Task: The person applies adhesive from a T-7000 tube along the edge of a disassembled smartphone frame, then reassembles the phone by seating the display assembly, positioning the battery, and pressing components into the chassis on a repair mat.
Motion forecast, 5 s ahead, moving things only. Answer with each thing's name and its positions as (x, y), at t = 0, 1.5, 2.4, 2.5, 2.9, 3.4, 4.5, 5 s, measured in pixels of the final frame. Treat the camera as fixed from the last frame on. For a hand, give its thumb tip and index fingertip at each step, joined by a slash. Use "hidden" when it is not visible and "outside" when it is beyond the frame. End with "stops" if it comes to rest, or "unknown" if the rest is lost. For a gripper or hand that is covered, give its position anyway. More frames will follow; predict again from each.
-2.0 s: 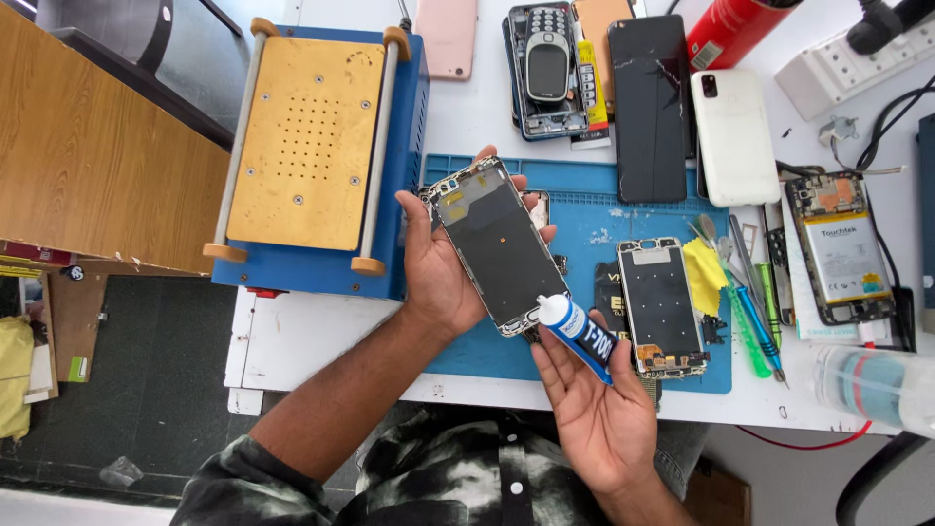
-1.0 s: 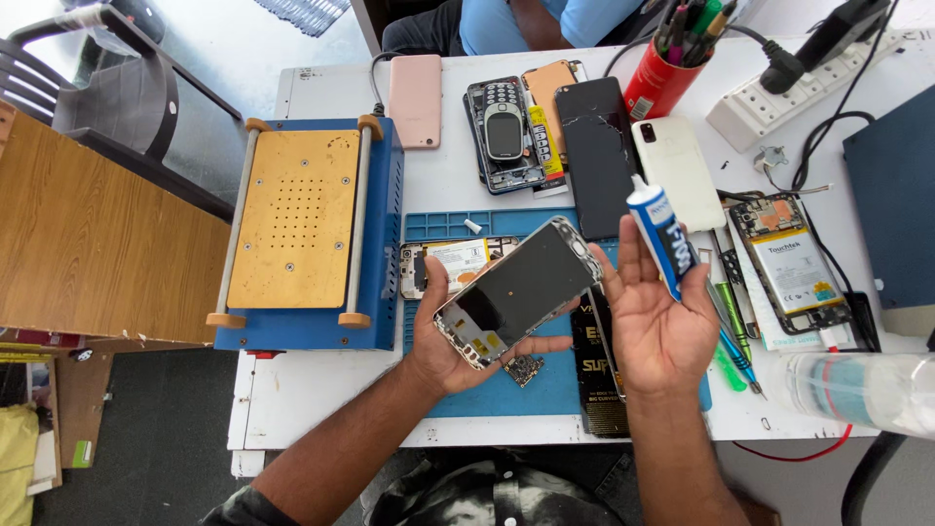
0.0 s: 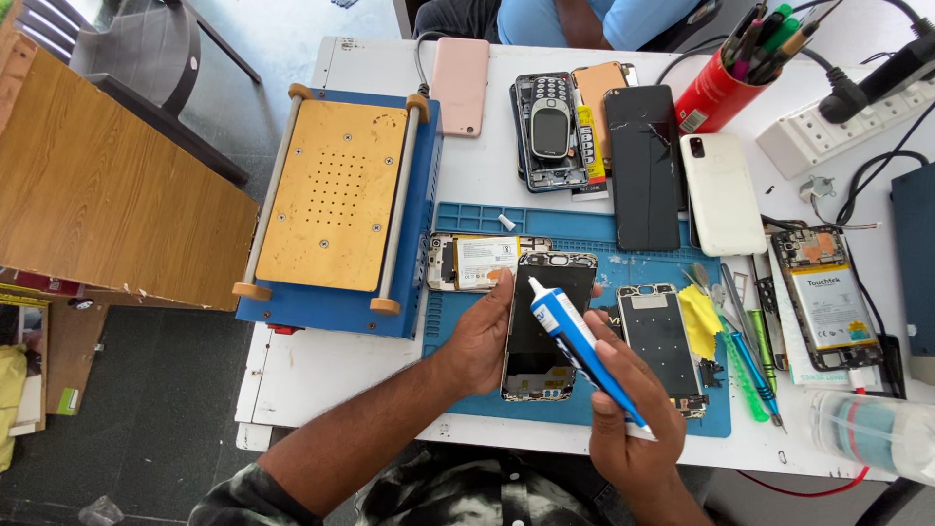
smartphone frame with black inner panel: (548, 327) (667, 390) (679, 357) (676, 366) (687, 363) (701, 352) (710, 350) (709, 352)
blue T-7000 adhesive tube: (584, 354) (707, 420) (708, 387) (705, 400) (714, 404) (739, 396) (737, 399) (734, 404)
left hand: (501, 266)/(577, 275) (627, 333)/(692, 344) (637, 302)/(703, 307) (635, 309)/(700, 314) (648, 308)/(713, 314) (662, 299)/(725, 305) (671, 295)/(734, 303) (669, 300)/(733, 307)
right hand: (600, 391)/(606, 345) (719, 457)/(722, 416) (715, 421)/(719, 385) (713, 430)/(718, 394) (720, 435)/(727, 400) (748, 426)/(752, 393) (743, 426)/(747, 391) (743, 435)/(747, 400)

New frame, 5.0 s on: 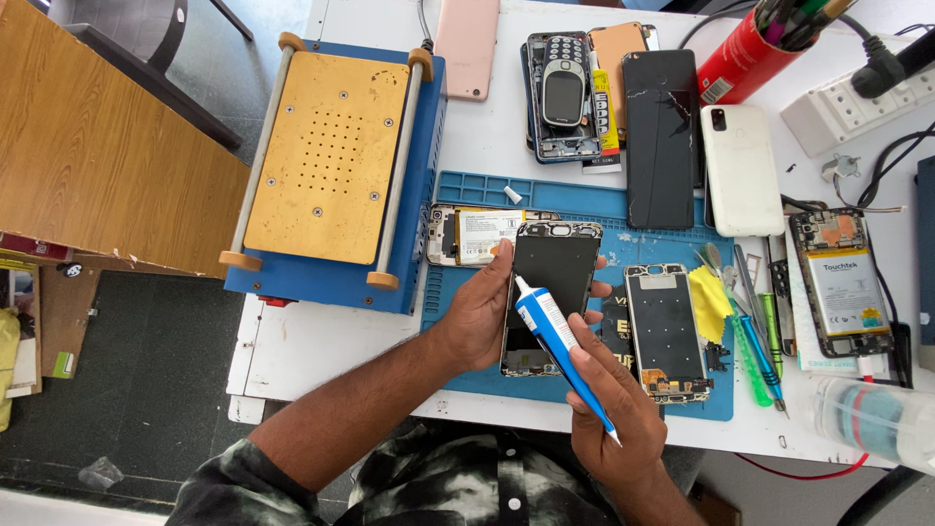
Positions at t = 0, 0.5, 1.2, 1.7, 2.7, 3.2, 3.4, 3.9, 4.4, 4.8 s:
blue T-7000 adhesive tube: (564, 357) (559, 367) (567, 376) (563, 380) (568, 373) (567, 369) (564, 376) (567, 375) (571, 380) (575, 382)
right hand: (569, 392)/(576, 352) (563, 398)/(571, 359) (570, 407)/(577, 368) (567, 413)/(574, 374) (571, 406)/(580, 366) (568, 402)/(578, 363) (565, 408)/(575, 369) (568, 407)/(578, 368) (572, 412)/(582, 373) (579, 413)/(587, 375)

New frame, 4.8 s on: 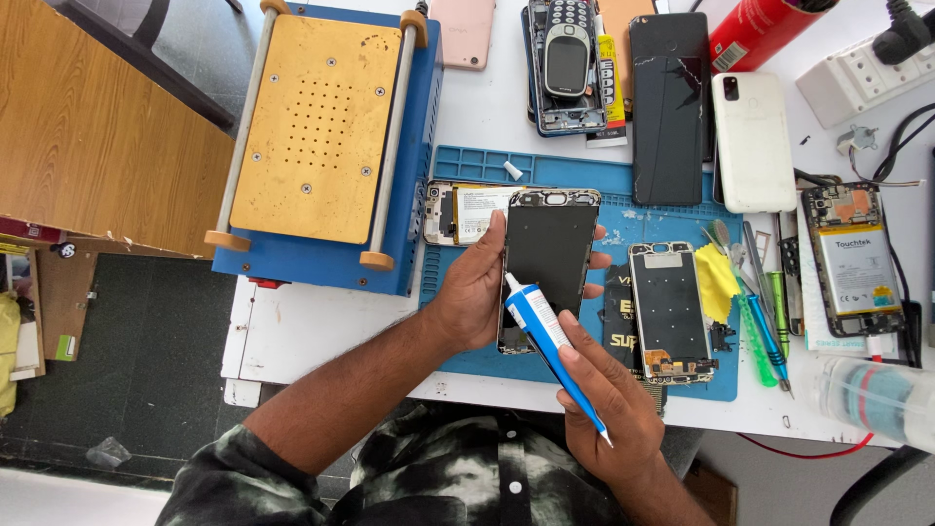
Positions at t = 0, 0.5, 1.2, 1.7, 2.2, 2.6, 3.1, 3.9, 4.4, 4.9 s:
smartphone frame with black inner panel: (546, 270) (545, 271) (550, 256) (552, 255) (554, 249) (558, 252) (562, 241) (550, 235) (545, 229) (541, 231)
left hand: (496, 206)/(582, 212) (493, 209)/(581, 210) (497, 193)/(585, 196) (499, 192)/(587, 195) (501, 189)/(588, 192) (504, 190)/(593, 192) (511, 186)/(593, 181) (498, 182)/(578, 177) (495, 178)/(575, 172) (489, 180)/(569, 176)

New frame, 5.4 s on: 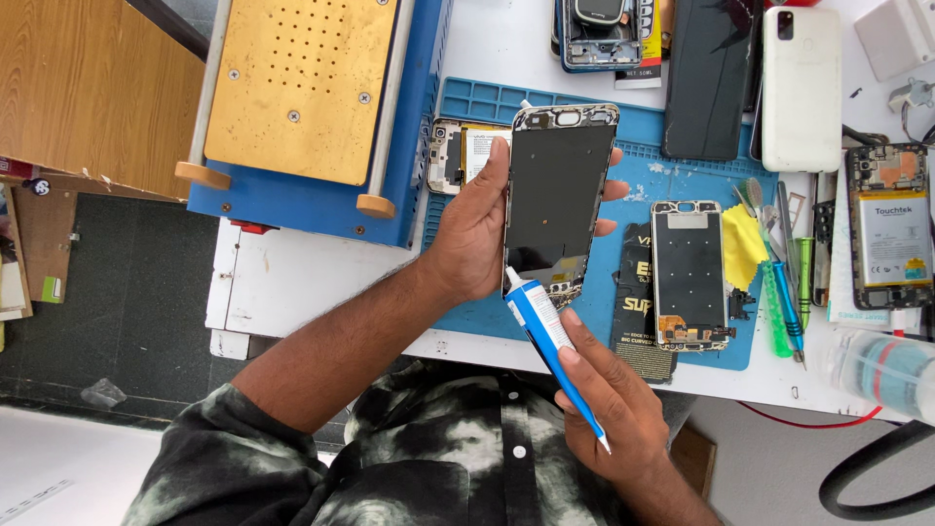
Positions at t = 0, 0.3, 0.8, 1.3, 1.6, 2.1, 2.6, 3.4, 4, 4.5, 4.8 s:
smartphone frame with black inner panel: (555, 205) (550, 204) (540, 204) (524, 193) (522, 194) (523, 198) (523, 201) (515, 208) (510, 205) (506, 200) (511, 218)
blue T-7000 adhesive tube: (554, 355) (551, 357) (539, 359) (528, 351) (524, 355) (527, 359) (527, 366) (521, 378) (515, 379) (521, 387) (613, 381)
right hand: (553, 388)/(565, 346) (552, 389)/(561, 349) (540, 390)/(551, 350) (528, 384)/(538, 344) (526, 388)/(535, 347) (530, 393)/(538, 353) (530, 398)/(538, 360) (523, 410)/(534, 371) (520, 414)/(528, 374) (529, 418)/(535, 379) (642, 407)/(631, 365)

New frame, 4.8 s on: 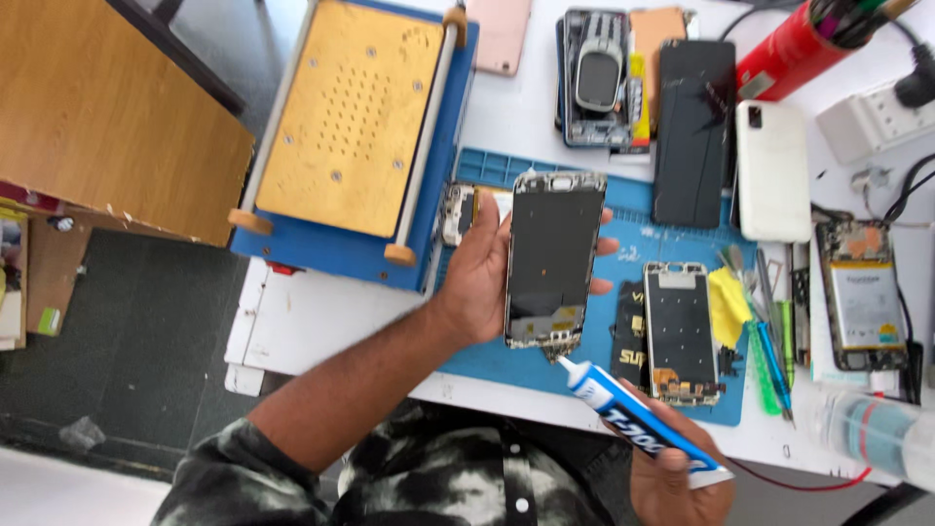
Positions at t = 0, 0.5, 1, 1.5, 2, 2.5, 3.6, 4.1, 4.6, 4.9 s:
smartphone frame with black inner panel: (552, 260) (552, 248) (543, 246) (545, 273) (537, 270) (542, 291) (517, 298) (530, 317) (533, 327) (559, 330)
blue T-7000 adhesive tube: (643, 424) (696, 365) (688, 352) (641, 299) (615, 285) (703, 314) (777, 295) (777, 322) (802, 311) (778, 335)
small yellow cloth: (729, 304) (729, 304) (729, 304) (729, 304) (729, 304) (729, 304) (729, 304) (729, 304) (729, 304) (761, 270)
left hand: (483, 191)/(588, 197) (471, 160)/(592, 183) (471, 160)/(584, 183) (523, 196)/(587, 239) (517, 192)/(578, 239) (532, 206)/(596, 250) (452, 208)/(553, 228) (475, 231)/(564, 257) (478, 240)/(566, 265) (494, 251)/(589, 269)
right hand: (675, 450)/(659, 408) (753, 378)/(707, 341) (750, 364)/(696, 328) (653, 331)/(665, 282) (625, 317)/(637, 273) (749, 340)/(729, 297) (815, 324)/(817, 304) (769, 349)/(792, 333) (744, 336)/(761, 314) (761, 291)/(769, 288)

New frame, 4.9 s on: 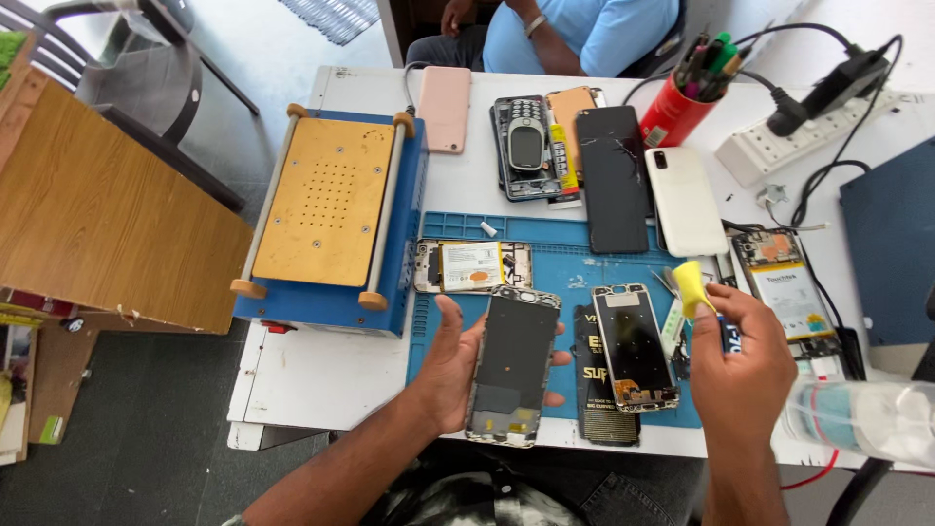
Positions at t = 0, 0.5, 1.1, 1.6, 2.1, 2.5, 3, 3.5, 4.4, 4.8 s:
smartphone frame with black inner panel: (513, 365) (520, 325) (506, 315) (490, 354) (500, 396) (517, 453) (515, 463) (526, 420) (499, 300) (464, 266)
small yellow cloth: (691, 286) (476, 323) (491, 332) (577, 397) (671, 278) stops
left hand: (439, 298)/(537, 306) (484, 341)/(525, 287) (493, 343)/(513, 289) (396, 295)/(512, 288) (419, 311)/(534, 325) (470, 340)/(565, 399) (470, 341)/(552, 405) (443, 322)/(536, 354) (434, 254)/(523, 249) (411, 228)/(490, 228)
right hand: (695, 306)/(701, 302) (488, 357)/(480, 334) (505, 351)/(505, 349) (631, 379)/(599, 367) (671, 311)/(672, 295) (596, 357)/(570, 371) (588, 412)/(569, 400) (607, 371)/(591, 360) (539, 402)/(528, 382) (627, 390)/(627, 381)

